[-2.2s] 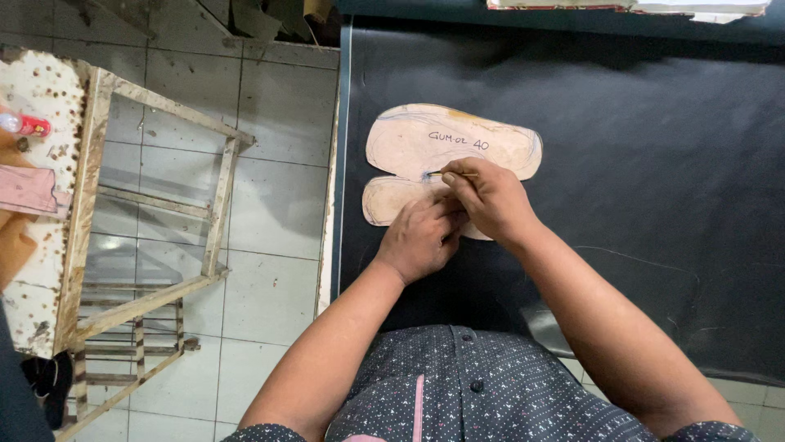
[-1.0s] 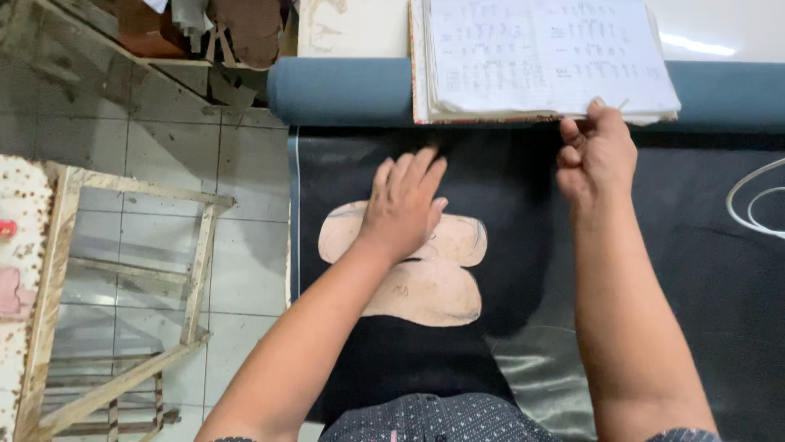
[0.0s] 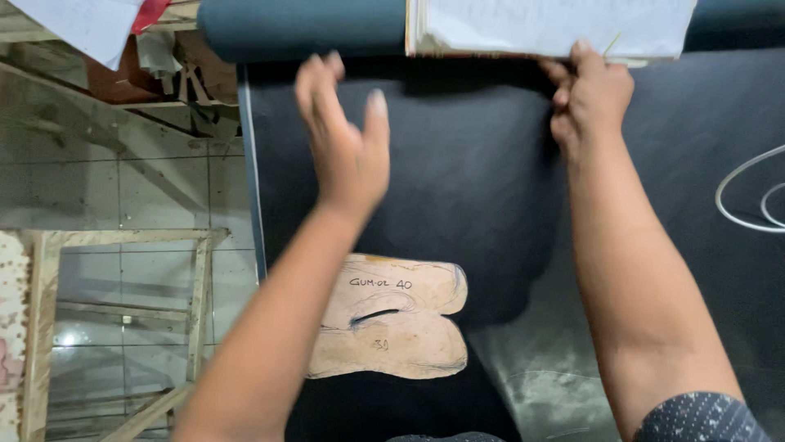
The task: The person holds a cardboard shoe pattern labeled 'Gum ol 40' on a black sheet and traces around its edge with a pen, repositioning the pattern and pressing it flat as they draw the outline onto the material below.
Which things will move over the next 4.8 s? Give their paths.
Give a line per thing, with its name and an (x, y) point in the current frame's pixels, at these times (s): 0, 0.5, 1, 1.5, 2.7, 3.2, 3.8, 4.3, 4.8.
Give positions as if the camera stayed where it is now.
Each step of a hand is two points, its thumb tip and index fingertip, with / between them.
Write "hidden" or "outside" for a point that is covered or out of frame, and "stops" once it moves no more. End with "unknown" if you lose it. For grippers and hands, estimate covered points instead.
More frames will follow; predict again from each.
cardboard shoe pattern: (380, 317) (380, 317) (393, 300) (395, 186) (371, 190) stops
thin gold pen: (607, 48) (613, 34) (492, 315) (493, 204) (491, 209) (486, 209) (490, 208) (489, 209) (474, 209)
open notebook: (548, 22) (634, 9) hidden hidden hidden hidden hidden hidden hidden
roll of blue-backed black sheet: (392, 25) (457, 22) hidden hidden hidden hidden hidden hidden hidden
left hand: (376, 101)/(327, 63) (347, 373)/(324, 325) (357, 315)/(333, 275) (312, 249)/(298, 225) (308, 244)/(295, 223) (308, 243)/(295, 222) (307, 244)/(297, 224) (308, 244)/(296, 223) (407, 245)/(412, 222)
right hand: (581, 39)/(571, 47) (587, 42)/(571, 63) (464, 328)/(469, 315) (474, 214)/(471, 205) (464, 227)/(473, 196) (462, 229)/(471, 197) (464, 229)/(472, 200) (463, 229)/(472, 199) (458, 226)/(468, 201)

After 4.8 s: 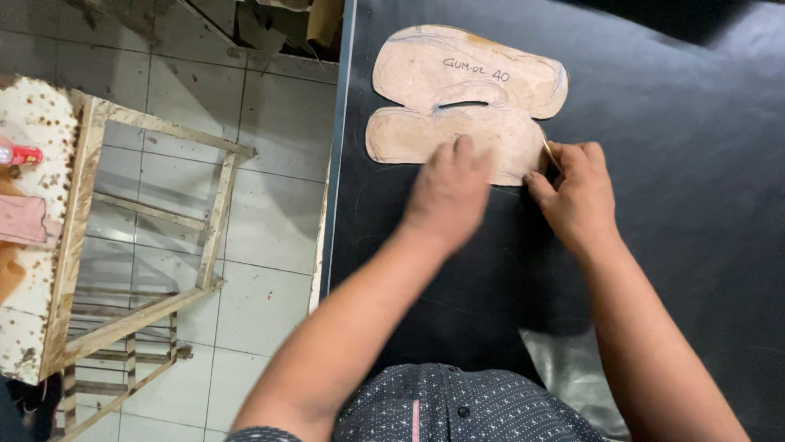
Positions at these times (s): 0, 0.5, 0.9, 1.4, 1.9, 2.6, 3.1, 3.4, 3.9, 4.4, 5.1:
thin gold pen: (551, 156) (463, 153) (448, 150) (373, 114) (404, 86) (533, 39) (568, 115) (566, 141) (495, 172) (549, 148) (505, 111)
left hand: (472, 181)/(481, 159) (518, 200)/(519, 170) (522, 202)/(526, 172) (521, 198)/(521, 157) (517, 201)/(515, 166) (502, 181)/(495, 156) (496, 176)/(492, 154) (498, 172)/(493, 163) (473, 91)/(478, 136) (477, 139)/(484, 137) (482, 172)/(493, 154)
right hand: (529, 171)/(546, 147) (454, 154)/(458, 149) (440, 161)/(447, 155) (367, 125)/(370, 117) (398, 90)/(406, 90) (530, 45)/(537, 41) (554, 118)/(564, 114) (556, 142)/(567, 138) (482, 181)/(487, 172) (530, 135)/(523, 134) (493, 112)/(494, 113)

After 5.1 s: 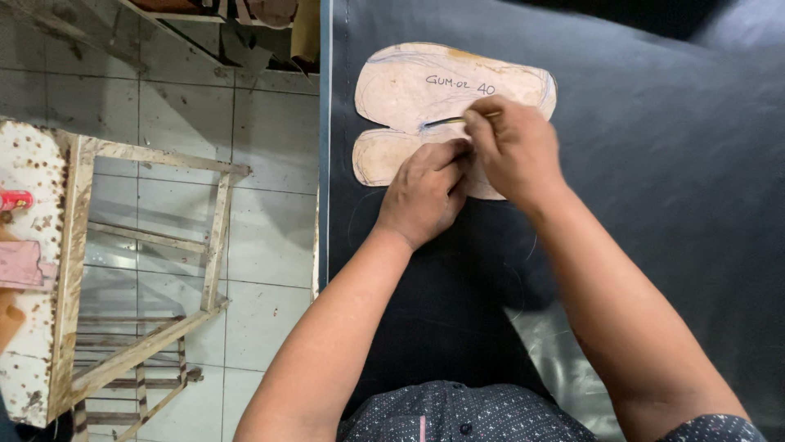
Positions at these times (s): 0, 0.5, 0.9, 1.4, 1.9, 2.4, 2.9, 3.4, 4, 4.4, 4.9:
cardboard shoe pattern: (451, 122) (451, 122) (451, 122) (470, 133) (664, 250) (663, 258) (618, 249) stops
thin gold pen: (485, 117) (450, 117) (526, 112) (549, 181) (730, 319) (743, 317) (691, 287) (701, 296) stops
left hand: (467, 179)/(476, 160) (459, 173)/(465, 150) (461, 173)/(466, 152) (455, 170)/(453, 130) (446, 168)/(443, 131) (495, 326)/(483, 295) (504, 285)/(495, 258) (507, 290)/(501, 265) stops
right hand: (472, 119)/(474, 119) (442, 121)/(443, 115) (518, 108)/(517, 109) (531, 189)/(532, 198) (715, 310)/(725, 299) (719, 314)/(730, 292) (666, 287)/(675, 270) (673, 290)/(682, 270) (667, 287)/(677, 268) stops

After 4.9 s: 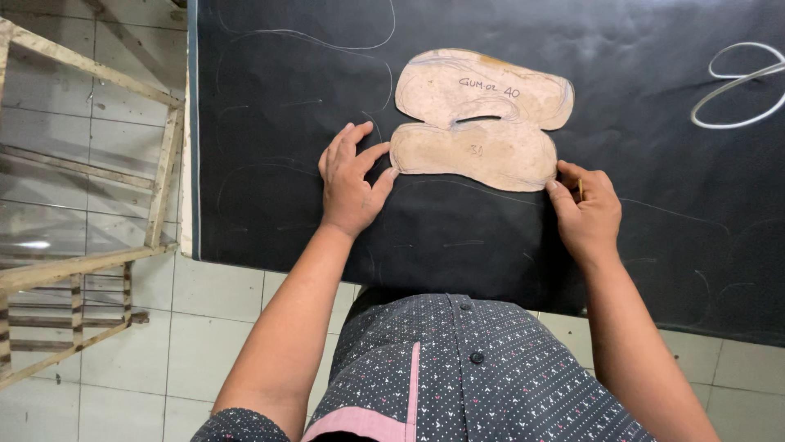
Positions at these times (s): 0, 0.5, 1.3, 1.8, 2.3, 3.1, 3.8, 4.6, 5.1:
thin gold pen: (580, 189) (571, 177) (466, 164) (404, 147) (433, 113) (527, 53) (559, 130) (468, 171) (530, 134)
left hand: (395, 173)/(387, 147) (460, 191)/(462, 176) (501, 218)/(500, 187) (508, 212)/(517, 175) (496, 209)/(494, 187) (491, 227)/(487, 173) (487, 229)/(487, 170) (481, 111)/(488, 153) (472, 182)/(480, 170)
right hand: (551, 184)/(561, 166) (545, 178)/(557, 162) (461, 171)/(462, 166) (400, 156)/(401, 154) (429, 116)/(431, 119) (522, 55)/(529, 54) (550, 128)/(556, 125) (460, 179)/(462, 169) (523, 132)/(518, 132)

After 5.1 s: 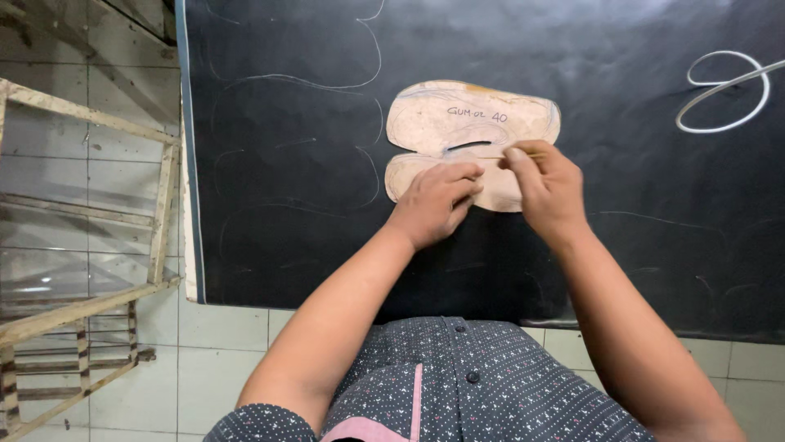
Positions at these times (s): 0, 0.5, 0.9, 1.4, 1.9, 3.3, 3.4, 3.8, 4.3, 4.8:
cardboard shoe pattern: (471, 146) (471, 146) (471, 146) (471, 146) (471, 146) (478, 22) stops
thin gold pen: (521, 155) (473, 146) (506, 138) (474, 148) (576, 162) (576, 76) (575, 76) (576, 77) (574, 78) (567, 80)
left hand: (469, 203)/(475, 192) (467, 206)/(474, 195) (470, 204)/(475, 194) (467, 209)/(473, 195) (468, 211)/(476, 193) (392, 93)/(385, 69) (391, 94)/(384, 70) (391, 92)/(383, 70) (392, 92)/(384, 70) (480, 106)/(479, 82)
right hand: (515, 154)/(509, 153) (475, 148)/(472, 146) (495, 139)/(500, 138) (469, 154)/(472, 148) (566, 164)/(561, 165) (550, 88)/(559, 66) stops

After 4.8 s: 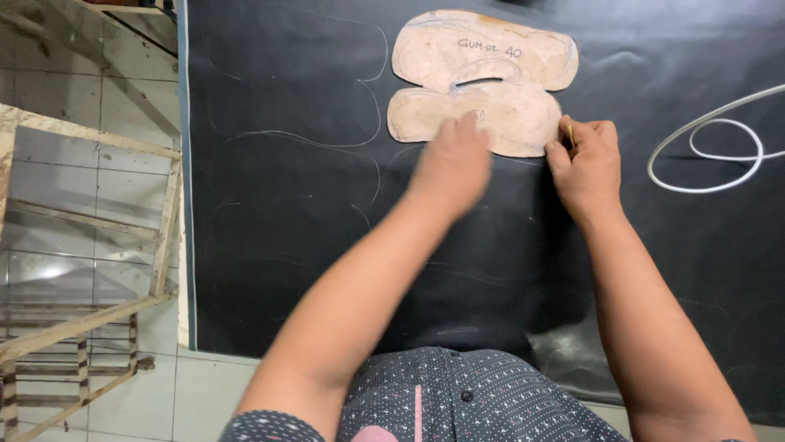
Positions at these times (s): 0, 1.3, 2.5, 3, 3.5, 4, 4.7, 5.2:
thin gold pen: (572, 135) (395, 115) outside (598, 32) (570, 89) (556, 152) (551, 94) (479, 83)
left hand: (482, 158)/(481, 133) (518, 183)/(523, 146) (522, 190)/(504, 136) (520, 193)/(506, 137) (517, 192)/(505, 136) (494, 99)/(489, 116) (481, 138)/(487, 128) (479, 145)/(487, 132)
right hand: (550, 144)/(563, 122) (392, 126)/(396, 119) outside (593, 37)/(597, 37) (559, 89)/(567, 87) (542, 154)/(549, 151) (542, 87)/(539, 88) (481, 78)/(483, 80)

